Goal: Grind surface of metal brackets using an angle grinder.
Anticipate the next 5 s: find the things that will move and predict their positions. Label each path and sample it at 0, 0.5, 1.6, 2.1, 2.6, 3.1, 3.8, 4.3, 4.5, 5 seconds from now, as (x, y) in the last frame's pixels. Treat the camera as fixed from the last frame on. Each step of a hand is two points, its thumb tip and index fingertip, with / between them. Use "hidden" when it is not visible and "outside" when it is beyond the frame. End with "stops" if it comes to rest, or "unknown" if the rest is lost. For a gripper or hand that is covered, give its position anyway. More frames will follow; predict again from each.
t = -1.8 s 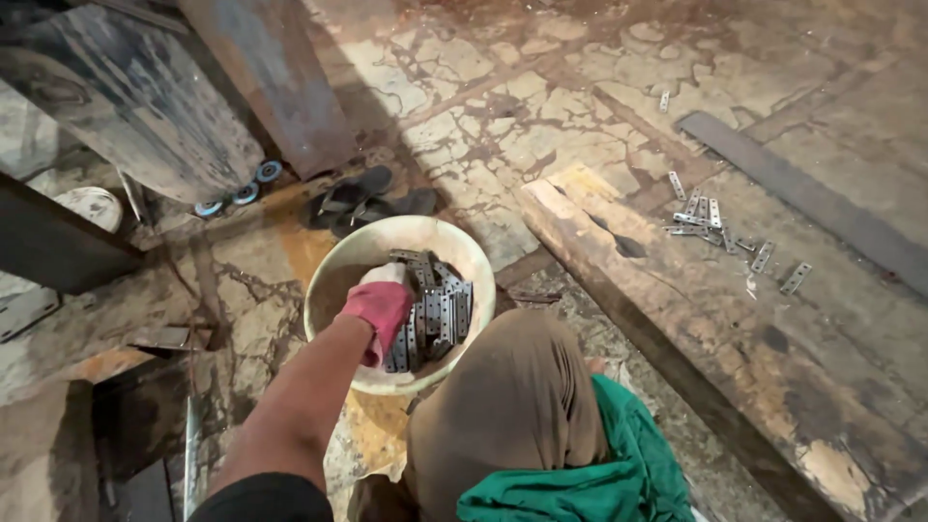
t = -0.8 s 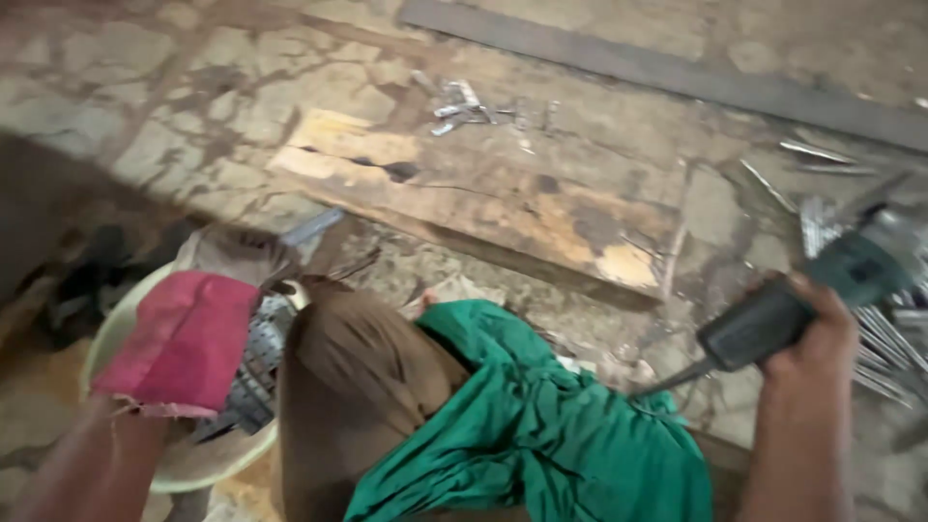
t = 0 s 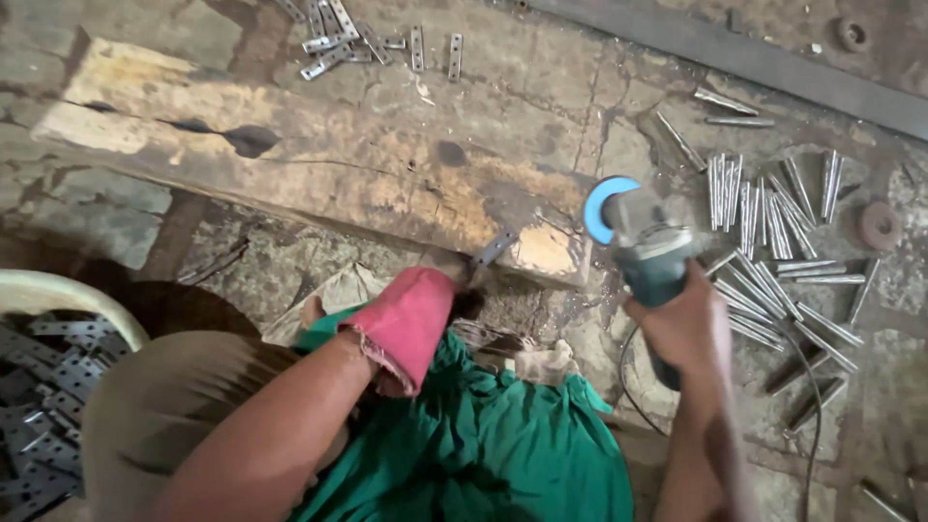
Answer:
angle grinder with blue disc: (652, 265) (615, 243) (571, 228) (569, 235) (574, 244) (584, 247) (574, 243) (587, 247) (569, 239) (626, 243)
perforated metal bracket: (492, 249) (543, 250) (533, 246) (519, 236) (509, 232) (512, 231) (510, 232) (512, 227) (503, 227) (532, 233)
left hand: (464, 284)/(454, 282) (438, 304)/(435, 301) (428, 320)/(429, 314) (445, 289)/(450, 283) (452, 280)/(460, 274) (452, 280)/(460, 274) (458, 270)/(466, 268) (454, 272)/(457, 270) (457, 268)/(465, 264) (472, 262)/(478, 261)
right hand: (628, 303)/(685, 262) (597, 285)/(636, 250) (561, 268)/(602, 238) (564, 278)/(606, 246) (569, 283)/(607, 254) (578, 290)/(615, 251) (565, 285)/(606, 252) (578, 288)/(617, 252) (565, 279)/(604, 251) (609, 285)/(646, 254)

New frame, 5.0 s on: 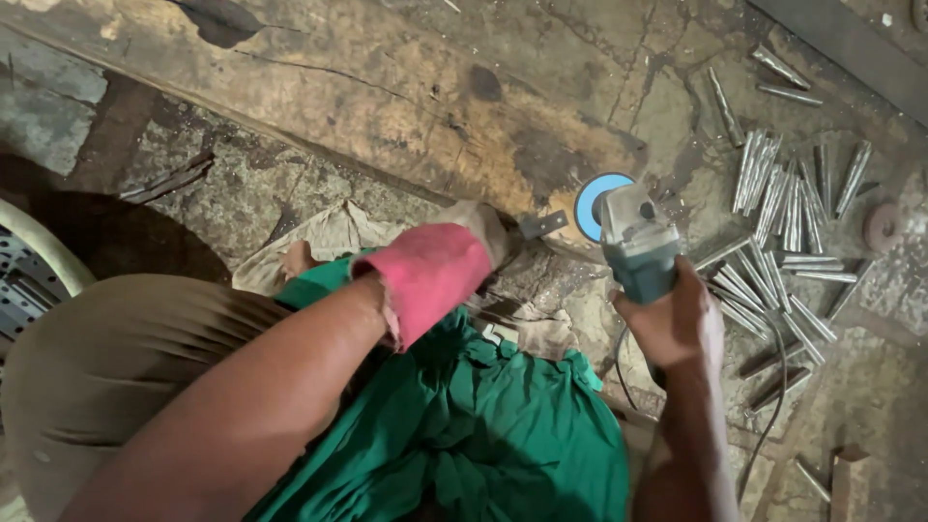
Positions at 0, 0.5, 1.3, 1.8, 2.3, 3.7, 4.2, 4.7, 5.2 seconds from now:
angle grinder with blue disc: (639, 249) (627, 242) (588, 245) (599, 251) (610, 250) (632, 252) (621, 281) (618, 274) (645, 254)
left hand: (468, 252)/(474, 250) (483, 274)/(466, 280) (487, 247)/(491, 237) (473, 264)/(476, 255) (458, 271)/(458, 274) (479, 251)/(479, 247) (483, 238)/(484, 232) (479, 241)/(485, 226) (489, 233)/(482, 236)
right hand: (616, 295)/(657, 262) (604, 291)/(651, 252) (577, 291)/(624, 245) (589, 297)/(628, 264) (594, 293)/(639, 262) (609, 297)/(662, 254) (603, 325)/(638, 282) (603, 320)/(642, 274) (624, 305)/(670, 264)

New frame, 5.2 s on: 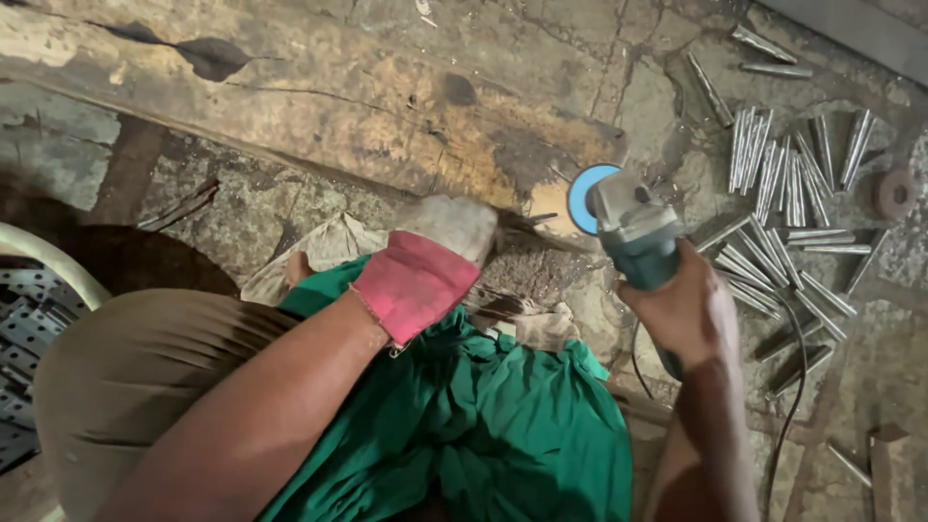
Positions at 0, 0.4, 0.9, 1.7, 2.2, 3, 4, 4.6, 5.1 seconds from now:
angle grinder with blue disc: (638, 239) (587, 238) (586, 224) (586, 240) (623, 232) (578, 237) (594, 212) (622, 224) (586, 230)
perforated metal bracket: (532, 219) (512, 219) (508, 210) (504, 211) (528, 218) (507, 214) (535, 224) (509, 200) (511, 212)
left hand: (476, 233)/(471, 236) (486, 234)/(479, 233) (480, 220)/(477, 222) (484, 220)/(472, 232) (471, 231)/(464, 226) (473, 247)/(472, 242) (473, 233)/(471, 221) (479, 205)/(464, 204) (491, 222)/(481, 222)
right hand: (621, 291)/(666, 247) (581, 286)/(621, 240) (578, 270)/(623, 232) (577, 287)/(620, 242) (607, 281)/(656, 236) (578, 285)/(613, 241) (587, 258)/(631, 224) (606, 275)/(654, 229) (579, 282)/(629, 231)

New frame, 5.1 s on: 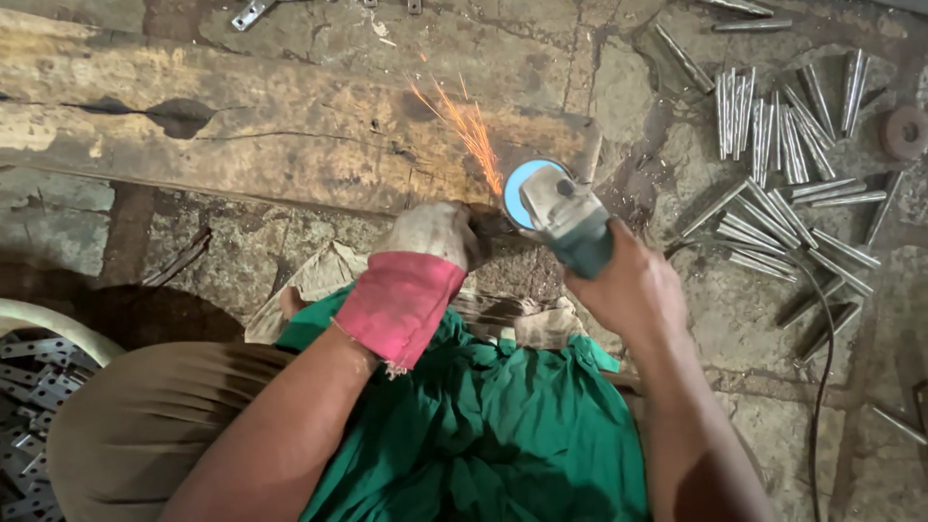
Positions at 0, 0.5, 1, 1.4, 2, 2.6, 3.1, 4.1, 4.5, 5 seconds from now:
angle grinder with blue disc: (571, 225) (547, 222) (544, 216) (550, 226) (561, 218) (596, 210) (585, 229) (564, 222) (559, 228) (558, 218)
perforated metal bracket: (492, 219) (486, 217) (483, 216) (482, 214) (492, 224) (506, 233) (500, 229) (492, 220) stops
left hand: (472, 232)/(464, 234) (474, 231)/(461, 228) (469, 232)/(466, 229) (472, 234)/(461, 233) (468, 237)/(461, 235) (467, 238)/(462, 245) (456, 244)/(455, 242) (458, 230)/(456, 232) (463, 232)/(457, 232) (462, 236)/(455, 239)
right hand: (571, 279)/(616, 219) (546, 271)/(593, 220) (549, 270)/(587, 220) (554, 282)/(594, 225) (561, 272)/(605, 214) (588, 267)/(630, 217) (573, 278)/(610, 233) (562, 272)/(605, 228) (561, 276)/(598, 232) (557, 269)/(597, 231)

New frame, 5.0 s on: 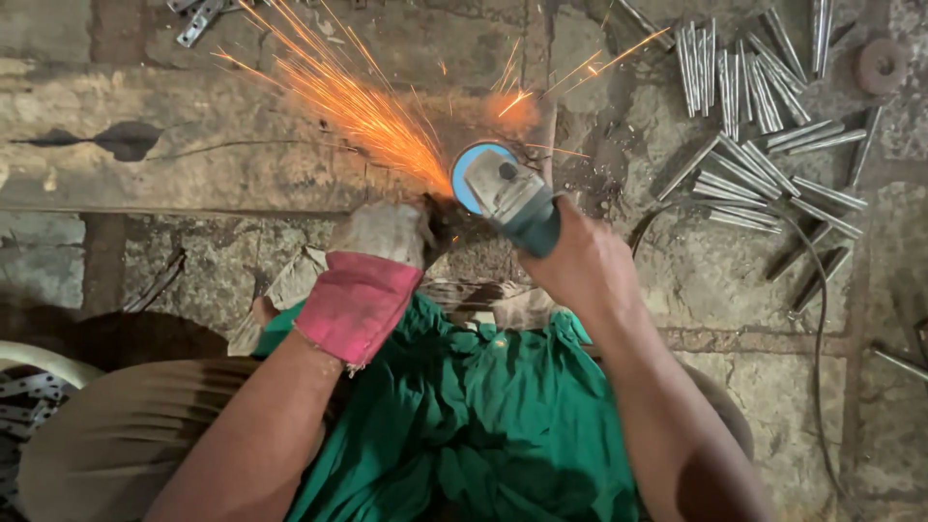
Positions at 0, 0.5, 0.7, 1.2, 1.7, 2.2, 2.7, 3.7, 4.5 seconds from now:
angle grinder with blue disc: (518, 203) (539, 190) (553, 205) (537, 214) (520, 192) (571, 197) (568, 197) (518, 200) (516, 201)
perforated metal bracket: (451, 210) (465, 221) (469, 218) (456, 215) (461, 215) (471, 217) (465, 214) (454, 213) (451, 217)
left hand: (424, 234)/(419, 237) (421, 238)/(414, 238) (423, 243)/(422, 238) (425, 242)/(428, 242) (436, 235)/(429, 229) (423, 243)/(418, 242) (412, 243)/(406, 233) (429, 228)/(422, 230) (433, 213)/(426, 229)
right hand: (522, 255)/(559, 211) (537, 241)/(575, 194) (551, 256)/(589, 204) (541, 263)/(577, 206) (530, 246)/(557, 200) (566, 252)/(608, 196) (568, 257)/(608, 192) (527, 253)/(562, 204) (521, 253)/(561, 200)

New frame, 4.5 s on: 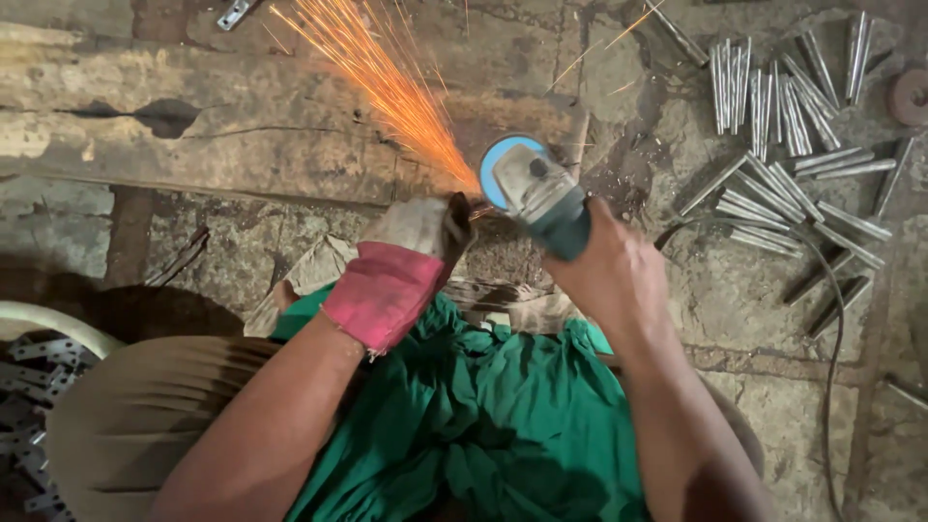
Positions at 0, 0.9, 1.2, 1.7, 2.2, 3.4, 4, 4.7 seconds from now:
angle grinder with blue disc: (547, 203) (558, 211) (562, 218) (606, 218) (580, 218) (615, 214) (586, 208) (613, 209)
perforated metal bracket: (480, 212) (478, 216) (478, 215) (494, 218) (490, 219) (502, 218) (490, 209) (492, 217)
left hand: (464, 207)/(454, 222) (449, 237)/(452, 222) (447, 237)/(449, 225) (453, 248)/(456, 241) (431, 289)/(445, 275) (462, 230)/(464, 238) (466, 225)/(462, 235) (444, 261)/(452, 265)
right hand: (547, 254)/(591, 206) (552, 265)/(593, 216) (553, 267)/(594, 219) (591, 268)/(629, 225) (572, 272)/(604, 226) (600, 262)/(637, 217) (575, 258)/(613, 210) (597, 256)/(642, 203)

